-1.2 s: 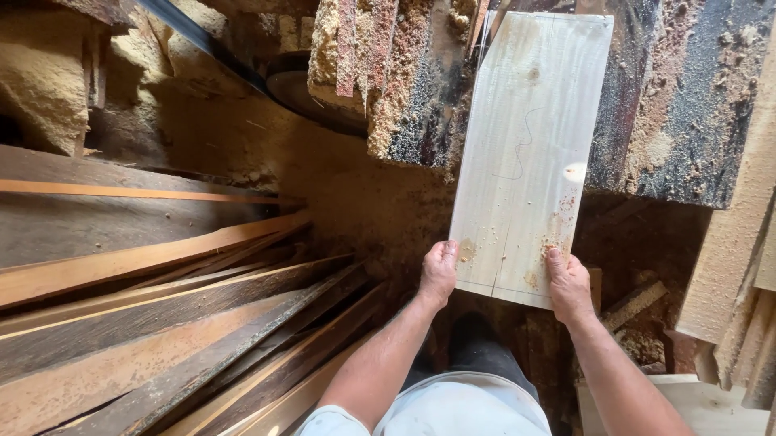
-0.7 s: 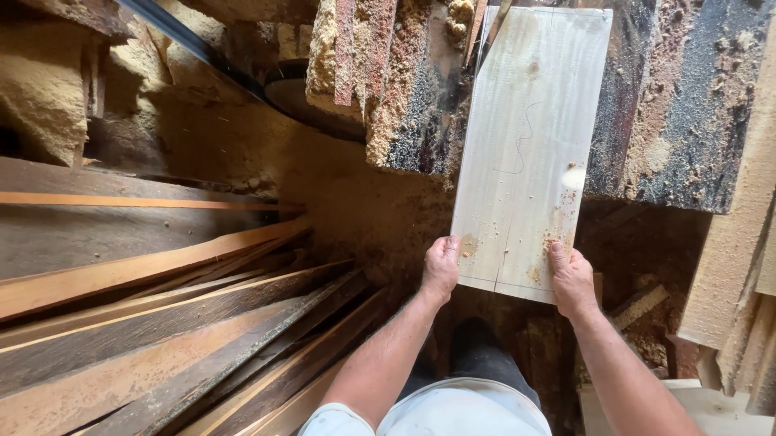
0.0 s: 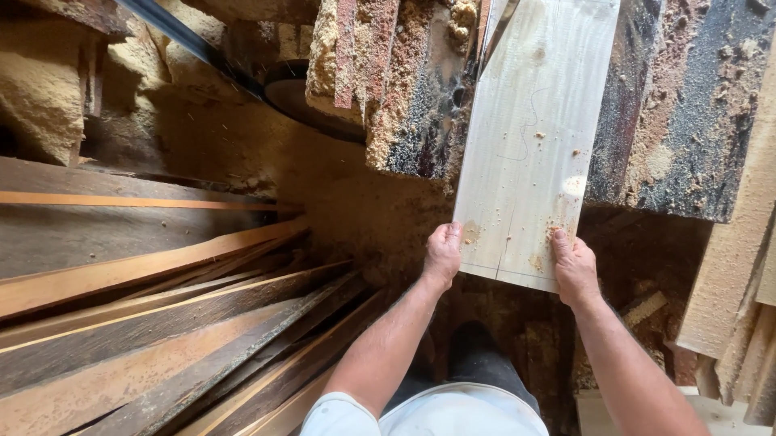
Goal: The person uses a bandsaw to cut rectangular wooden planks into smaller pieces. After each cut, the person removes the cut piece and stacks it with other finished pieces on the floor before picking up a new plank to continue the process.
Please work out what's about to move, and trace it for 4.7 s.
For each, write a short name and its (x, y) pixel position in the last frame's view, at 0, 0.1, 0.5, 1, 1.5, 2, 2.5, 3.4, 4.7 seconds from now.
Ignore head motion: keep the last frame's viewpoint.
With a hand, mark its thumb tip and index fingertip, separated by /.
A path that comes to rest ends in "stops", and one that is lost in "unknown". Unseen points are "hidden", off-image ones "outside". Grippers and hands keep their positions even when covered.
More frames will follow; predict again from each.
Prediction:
pale rectangular wooden plank: (536, 133) (536, 130) (537, 117) (539, 102) (539, 99) (540, 90) (542, 82) (546, 56) (553, 17)
left hand: (454, 225)/(463, 234) (455, 222)/(463, 232) (457, 211)/(465, 221) (460, 197)/(467, 207) (460, 194)/(467, 205) (462, 186)/(468, 195) (463, 193)/(463, 192) (472, 185)/(461, 176) (479, 161)/(466, 145)
right hand: (558, 224)/(556, 239) (559, 222)/(556, 236) (561, 210)/(558, 224) (564, 197)/(560, 210) (503, 258)/(532, 199) (506, 249)/(533, 192) (509, 239)/(536, 182) (513, 215)/(541, 158) (520, 180)/(548, 121)

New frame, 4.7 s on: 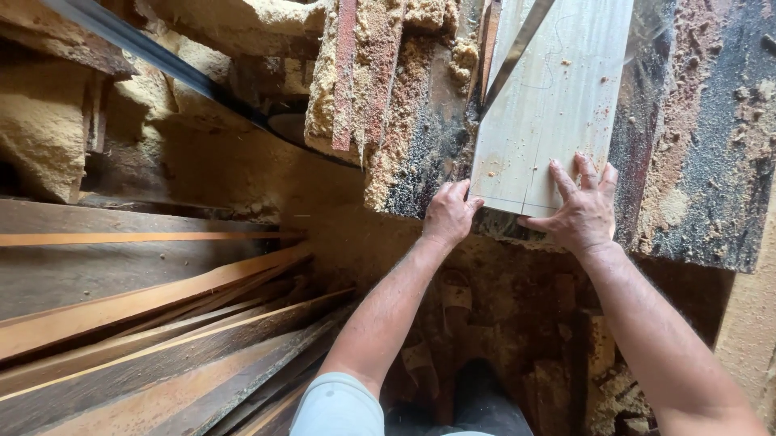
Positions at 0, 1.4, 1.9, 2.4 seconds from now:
pale rectangular wooden plank: (557, 61) (566, 19) (569, 4) outside
left hand: (481, 202)/(468, 184) (483, 176)/(467, 172) stops
right hand: (524, 224)/(553, 164) (532, 178)/(563, 118) (529, 164)/(567, 99) (532, 145)/(569, 81)

